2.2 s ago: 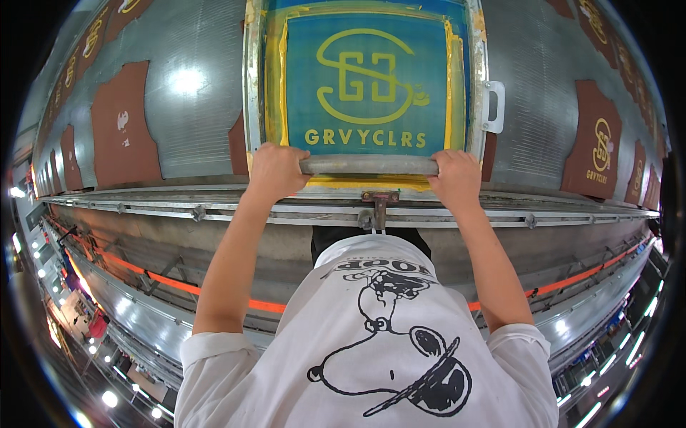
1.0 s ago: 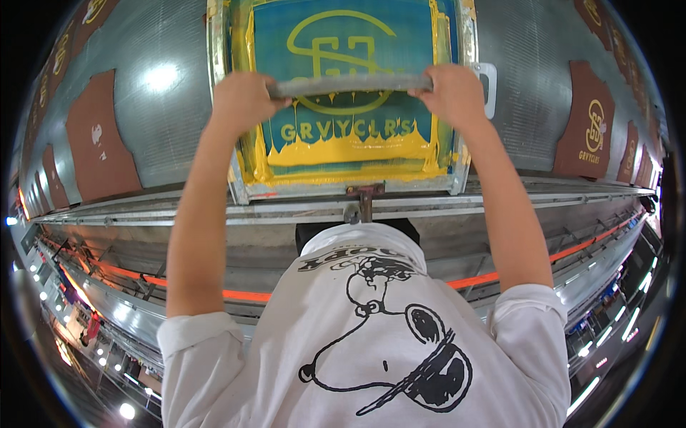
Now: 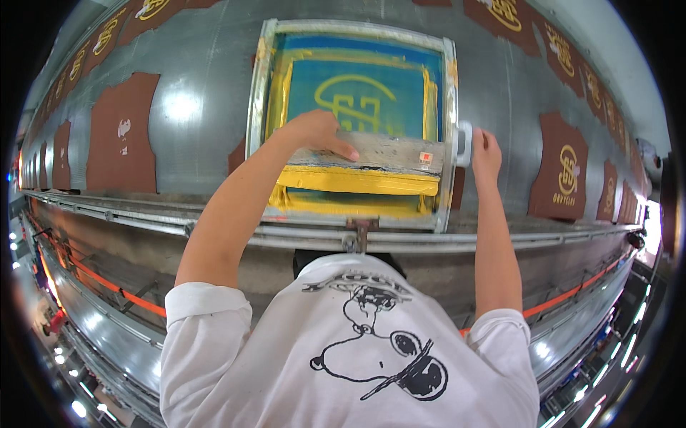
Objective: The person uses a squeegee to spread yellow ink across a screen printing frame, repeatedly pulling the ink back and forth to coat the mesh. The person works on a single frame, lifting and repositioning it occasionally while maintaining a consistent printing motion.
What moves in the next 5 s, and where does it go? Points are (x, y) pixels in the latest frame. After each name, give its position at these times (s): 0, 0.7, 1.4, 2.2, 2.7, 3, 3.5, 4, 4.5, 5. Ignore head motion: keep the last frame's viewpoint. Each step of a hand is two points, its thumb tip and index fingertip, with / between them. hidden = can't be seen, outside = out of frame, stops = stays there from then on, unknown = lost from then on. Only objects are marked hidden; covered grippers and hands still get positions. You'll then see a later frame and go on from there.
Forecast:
squeegee with grey handle: (362, 160) (361, 62) (335, 214) (132, 201) (131, 211) (123, 211) (96, 148) (105, 145) (123, 120) (136, 84)
metal screen printing frame with blue mesh: (354, 123) (360, 125) (342, 116) (138, 133) (140, 137) (142, 139) (139, 138) (138, 135) stops
left hand: (351, 160)/(326, 136) (338, 69)/(345, 55) (313, 222)/(324, 207) (126, 203)/(128, 189) (126, 219)/(126, 202) (116, 215)/(118, 201) (96, 156)/(95, 162) (107, 155)/(103, 161) (118, 132)/(117, 129) (132, 91)/(133, 86)
right hand: (469, 131)/(471, 131) (477, 122)/(474, 131) (497, 99)/(493, 96) (195, 97)/(210, 88) (194, 109)/(209, 100) (199, 110)/(216, 101) (196, 112)/(214, 103) (192, 113)/(211, 108) (195, 116)/(212, 106) (200, 119)/(218, 111)

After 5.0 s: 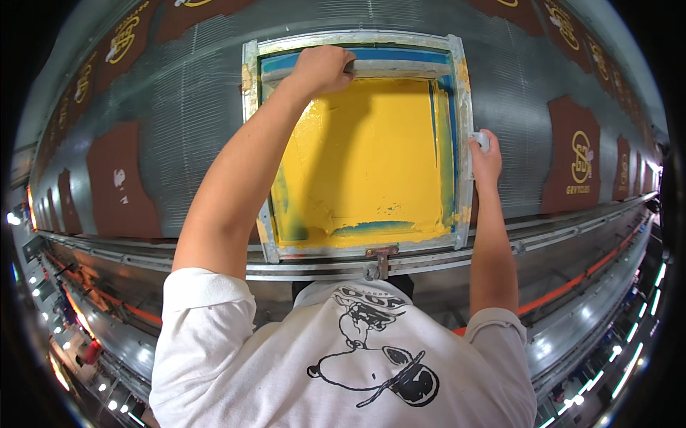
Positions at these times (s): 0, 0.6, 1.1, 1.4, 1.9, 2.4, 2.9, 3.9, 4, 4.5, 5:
squeegee with grey handle: (359, 70) (360, 65) (364, 147) (364, 216) (365, 66) (369, 148) (373, 180) (369, 164) (369, 177) (377, 228) (367, 204)
left hand: (351, 78)/(343, 70) (306, 80)/(289, 74) (310, 162)/(294, 155) (315, 226)/(303, 216) (315, 85)/(296, 77) (314, 164)/(301, 154) (318, 195)/(303, 182) (315, 175)/(303, 163) (317, 190)/(306, 179) (334, 237)/(323, 225) (353, 223)/(325, 197)
right hand: (471, 138)/(483, 131) (414, 78)/(425, 60) (416, 156)/(425, 143) (412, 216)/(422, 206) (421, 81)/(428, 69) (420, 156)/(429, 144) (423, 187)/(435, 177) (421, 168)/(429, 155) (421, 183)/(427, 169) (419, 232)/(425, 213) (398, 211)/(409, 195)

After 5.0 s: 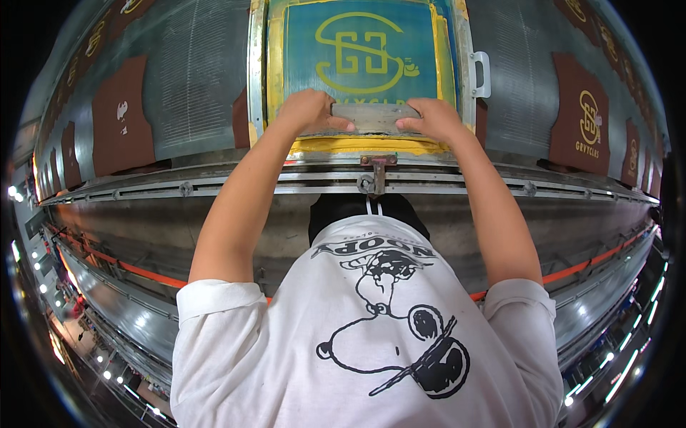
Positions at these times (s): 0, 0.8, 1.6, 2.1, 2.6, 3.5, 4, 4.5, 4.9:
squeegee with grey handle: (367, 118) outside (361, 143) (208, 153) (156, 164) (157, 58) (167, 43) (167, 46) (162, 125)
metal screen printing frame with blue mesh: (360, 59) (370, 62) (363, 59) (236, 56) (171, 98) (187, 92) (164, 94) stops
left hand: (350, 133)/(323, 111) (346, 3)/outside (330, 157)/(337, 137) (204, 159)/(203, 153) (151, 171)/(153, 155) (153, 64)/(154, 58) (142, 65)/(142, 59) (144, 66)/(141, 61) (141, 138)/(142, 132)
right hand: (399, 127)/(411, 115) (494, 59)/(491, 66) (498, 35)/(496, 35) outside (228, 46)/(243, 36) (243, 63)/(260, 54) (204, 38)/(222, 13) (194, 41)/(208, 23) (184, 125)/(193, 114)

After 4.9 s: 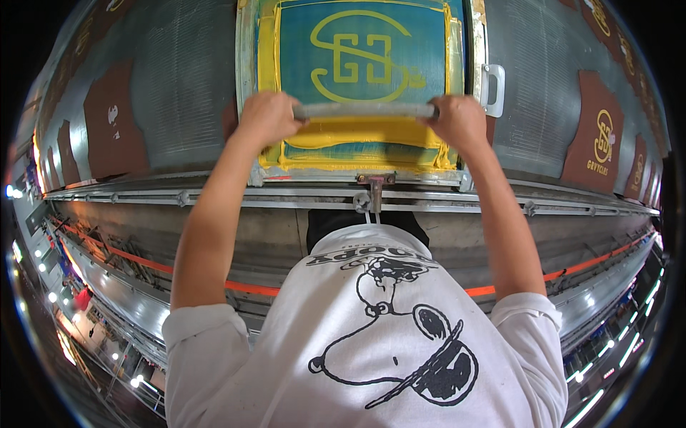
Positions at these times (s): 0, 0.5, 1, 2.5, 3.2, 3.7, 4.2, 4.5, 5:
squeegee with grey handle: (364, 110) (366, 63) outside (363, 7) (362, 157) (368, 139) (368, 153) (367, 155) (363, 156)
left hand: (305, 123)/(297, 113) (306, 80)/(292, 72) (309, 1)/outside (303, 23)/(288, 12) (318, 165)/(310, 144) (362, 155)/(334, 131) (361, 165)/(336, 147) stops
right hand: (419, 121)/(433, 110) (427, 79)/(445, 70) (428, 7)/outside (423, 24)/(440, 15) (414, 160)/(425, 147) (405, 147)/(421, 137) (441, 98)/(425, 84) (433, 99)/(428, 90) (433, 93)/(445, 91)

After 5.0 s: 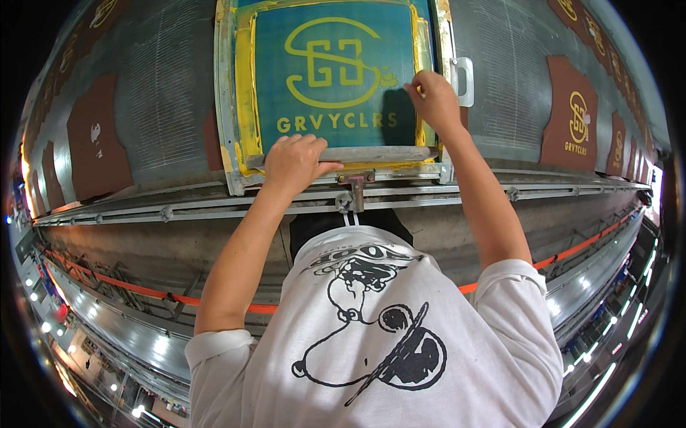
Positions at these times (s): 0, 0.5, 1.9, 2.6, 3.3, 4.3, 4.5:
squeegee with grey handle: (341, 156) (343, 136) (337, 89) (278, 175) (129, 176) (131, 64) (127, 65)
metal screen printing frame with blue mesh: (334, 73) (332, 73) (337, 71) (260, 71) (122, 121) (129, 110) (127, 111)
left hand: (339, 169)/(317, 152) (341, 152)/(318, 126) (321, 103)/(319, 82) (266, 185)/(267, 167) (125, 183)/(125, 169) (130, 70)/(132, 60) (118, 77)/(121, 65)
right hand: (404, 90)/(416, 87) (470, 85)/(472, 86) (485, 47)/(485, 47) (486, 7)/(489, 5) (177, 63)/(193, 52) (200, 77)/(216, 65) (196, 71)/(219, 61)

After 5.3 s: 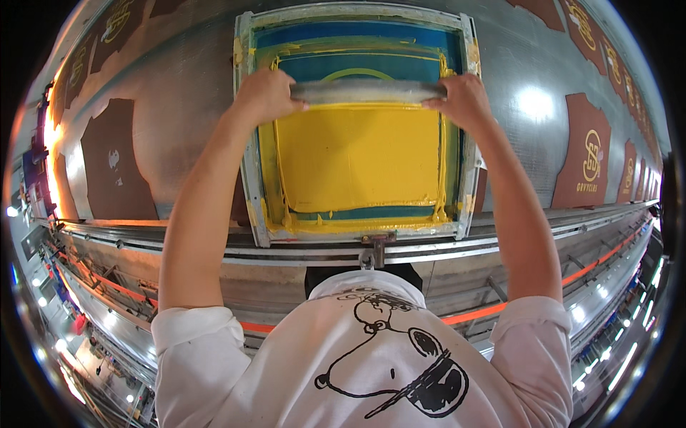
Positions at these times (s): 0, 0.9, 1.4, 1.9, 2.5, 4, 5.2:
squeegee with grey handle: (367, 92) (367, 49) (366, 82) (366, 201) (366, 40) (356, 187) (372, 49)
metal screen printing frame with blue mesh: (358, 126) (358, 126) (358, 126) (358, 126) (358, 126) (358, 126) (375, 118)
left hand: (303, 108)/(287, 92) (306, 76)/(290, 60) (302, 101)/(287, 82) (312, 215)/(300, 199) (306, 55)/(291, 33) (339, 205)/(310, 170) (347, 60)/(352, 41)
right hand: (425, 103)/(440, 89) (433, 77)/(446, 63) (428, 91)/(440, 76) (423, 203)/(433, 193) (425, 54)/(440, 40) (389, 192)/(405, 174) (506, 108)/(505, 109)

